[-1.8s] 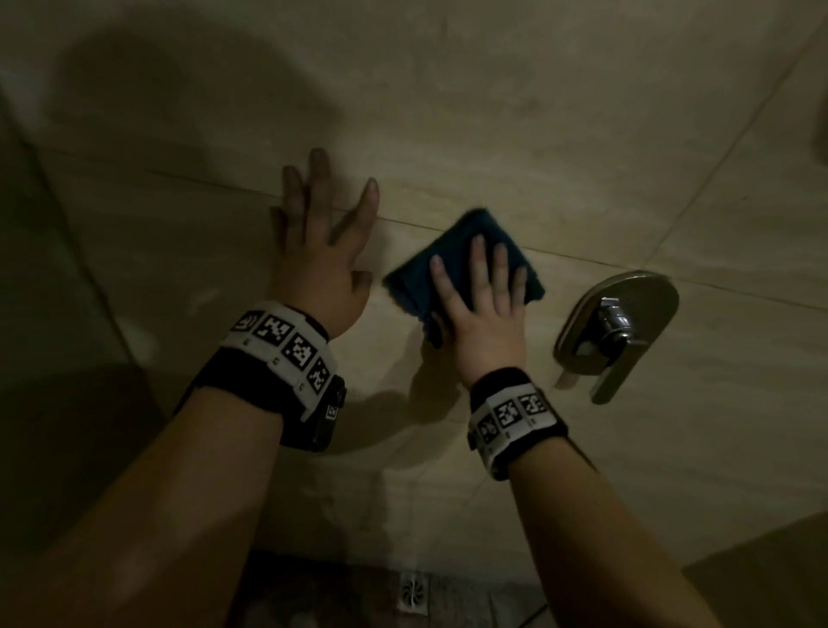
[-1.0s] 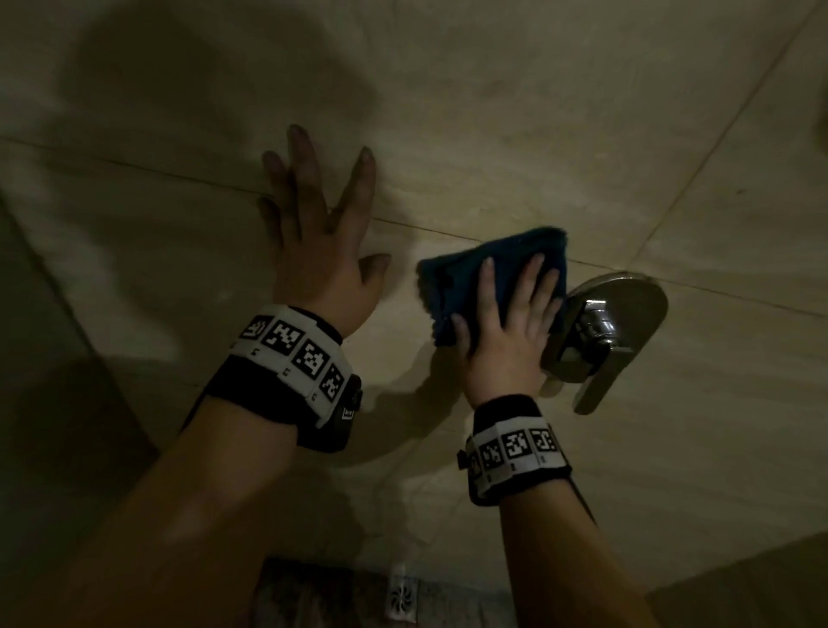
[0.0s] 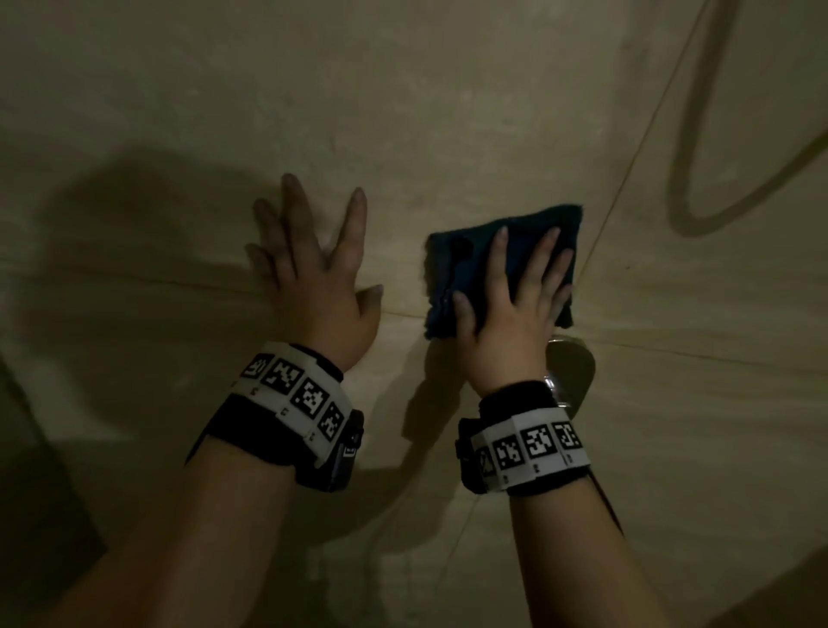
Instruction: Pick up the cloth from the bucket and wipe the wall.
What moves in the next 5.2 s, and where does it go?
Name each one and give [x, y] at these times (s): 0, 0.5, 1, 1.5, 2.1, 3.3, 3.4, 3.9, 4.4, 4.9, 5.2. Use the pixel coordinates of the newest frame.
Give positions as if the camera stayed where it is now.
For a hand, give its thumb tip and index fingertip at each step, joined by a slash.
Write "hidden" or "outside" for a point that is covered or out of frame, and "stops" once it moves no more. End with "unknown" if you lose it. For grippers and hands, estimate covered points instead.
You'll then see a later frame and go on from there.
dark blue cloth: [505, 271] [530, 223] [529, 146] [462, 243] [478, 116] [253, 191] [233, 139] [140, 149] [79, 17] [114, 68] outside
left hand: [377, 281]/[353, 188] [383, 256]/[361, 154] [365, 230]/[330, 121] [337, 220]/[306, 103] [304, 216]/[288, 90] [119, 222]/[57, 64] [114, 223]/[58, 65] outside outside outside outside
right hand: [458, 285]/[512, 227] [480, 245]/[527, 181] [475, 163]/[531, 75] [416, 277]/[440, 211] [421, 154]/[456, 62] [225, 238]/[209, 166] [203, 185]/[172, 95] [115, 207]/[58, 110] [54, 89]/outside [105, 129]/[28, 22] outside

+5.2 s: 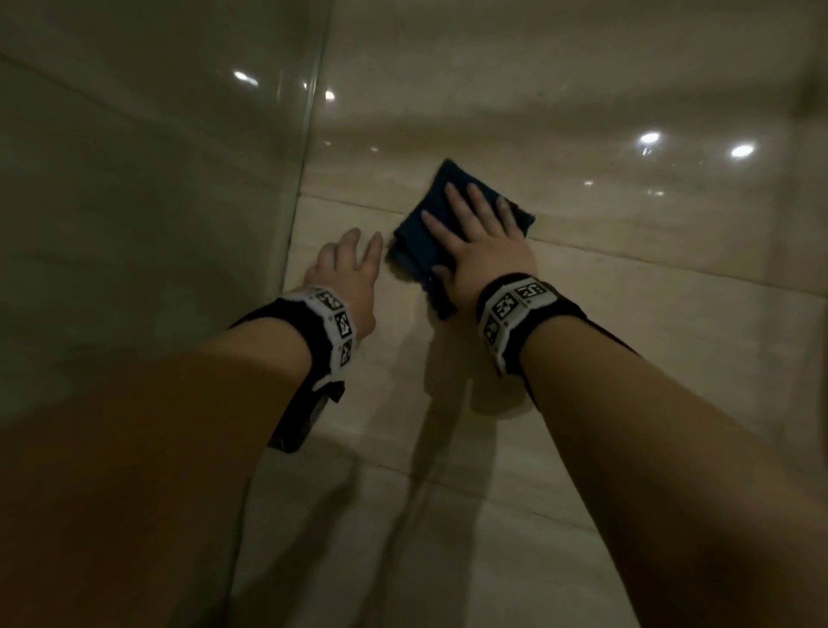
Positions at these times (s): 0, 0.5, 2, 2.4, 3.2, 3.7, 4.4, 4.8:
dark blue cloth: [457, 233] [487, 227] [614, 319] [685, 238] [696, 301] [769, 201] [795, 316] [783, 325]
left hand: [360, 311]/[375, 233] [384, 260]/[403, 187] [543, 319]/[551, 207] [593, 320]/[595, 202] [612, 322]/[619, 205] [673, 316]/[689, 199] [749, 319]/[719, 273] [721, 307]/[716, 286]
right hand: [433, 263]/[424, 207] [454, 257]/[461, 195] [601, 358]/[586, 299] [664, 275]/[652, 209] [676, 343]/[656, 280] [735, 235]/[750, 161] [756, 350]/[778, 277] outside

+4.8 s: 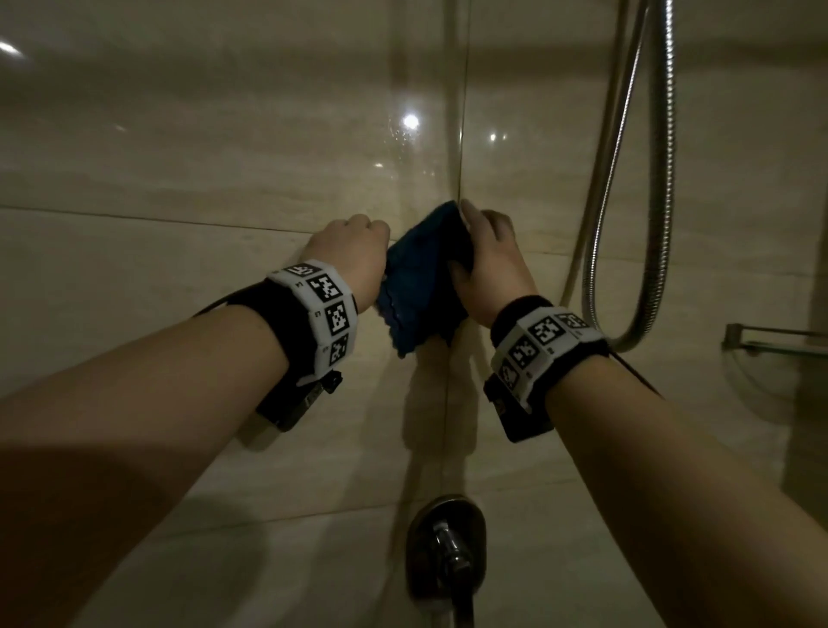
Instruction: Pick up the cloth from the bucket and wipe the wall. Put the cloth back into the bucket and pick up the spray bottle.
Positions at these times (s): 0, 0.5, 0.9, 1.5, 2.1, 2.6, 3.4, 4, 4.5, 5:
dark blue cloth: [426, 274] [422, 279] [443, 293] [627, 380] outside outside outside outside outside outside
left hand: [378, 267]/[375, 247] [362, 256]/[371, 242] [382, 266]/[402, 237] [516, 330]/[538, 299] outside outside outside outside outside outside
right hand: [457, 255]/[466, 195] [469, 245]/[467, 226] [502, 246]/[502, 234] [689, 307]/[666, 279] outside outside outside outside outside outside

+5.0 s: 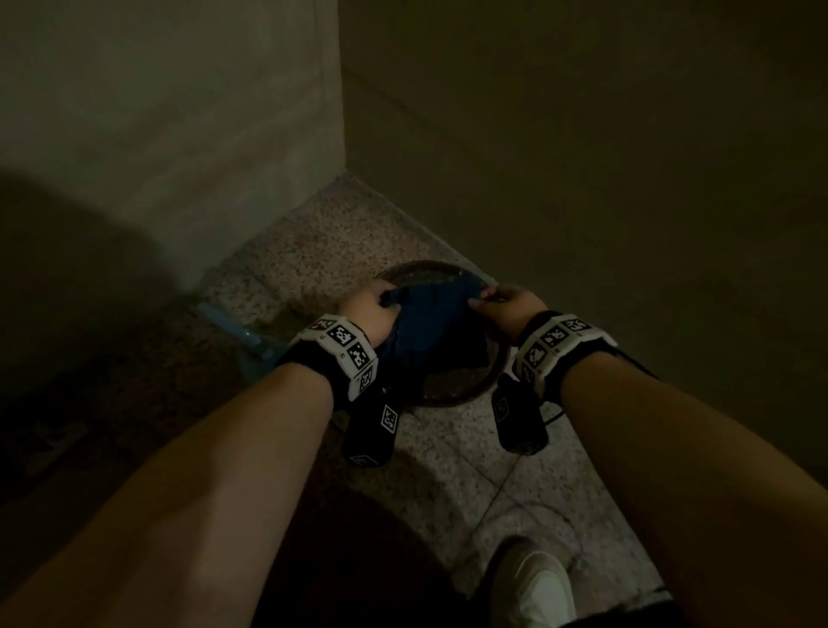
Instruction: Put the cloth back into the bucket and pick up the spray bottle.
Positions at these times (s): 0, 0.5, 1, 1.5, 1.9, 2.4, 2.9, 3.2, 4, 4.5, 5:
dark blue cloth: [432, 330] [431, 346] [440, 350] [437, 357] stops
light blue spray bottle: [256, 355] [256, 355] [256, 355] [256, 355] [256, 355] [256, 355] [254, 365] [258, 363] [380, 279] [422, 268] [424, 267]
left hand: [396, 302]/[397, 295] [412, 339]/[398, 319] [420, 342]/[407, 320] [412, 348]/[404, 329] [367, 338]/[380, 328] [180, 286]/[211, 281] [133, 360]/[163, 359] [183, 356]/[204, 349] [326, 302]/[344, 296] [354, 305]/[357, 285] [362, 313]/[364, 292]
right hand: [464, 297]/[474, 300] [458, 322]/[462, 321] [469, 336]/[470, 329] [463, 335]/[467, 336] [429, 313]/[430, 314] [246, 311]/[273, 312] [235, 345]/[257, 339] [243, 335]/[256, 329] [389, 250]/[392, 246] [435, 248]/[436, 244] [436, 240]/[440, 241]

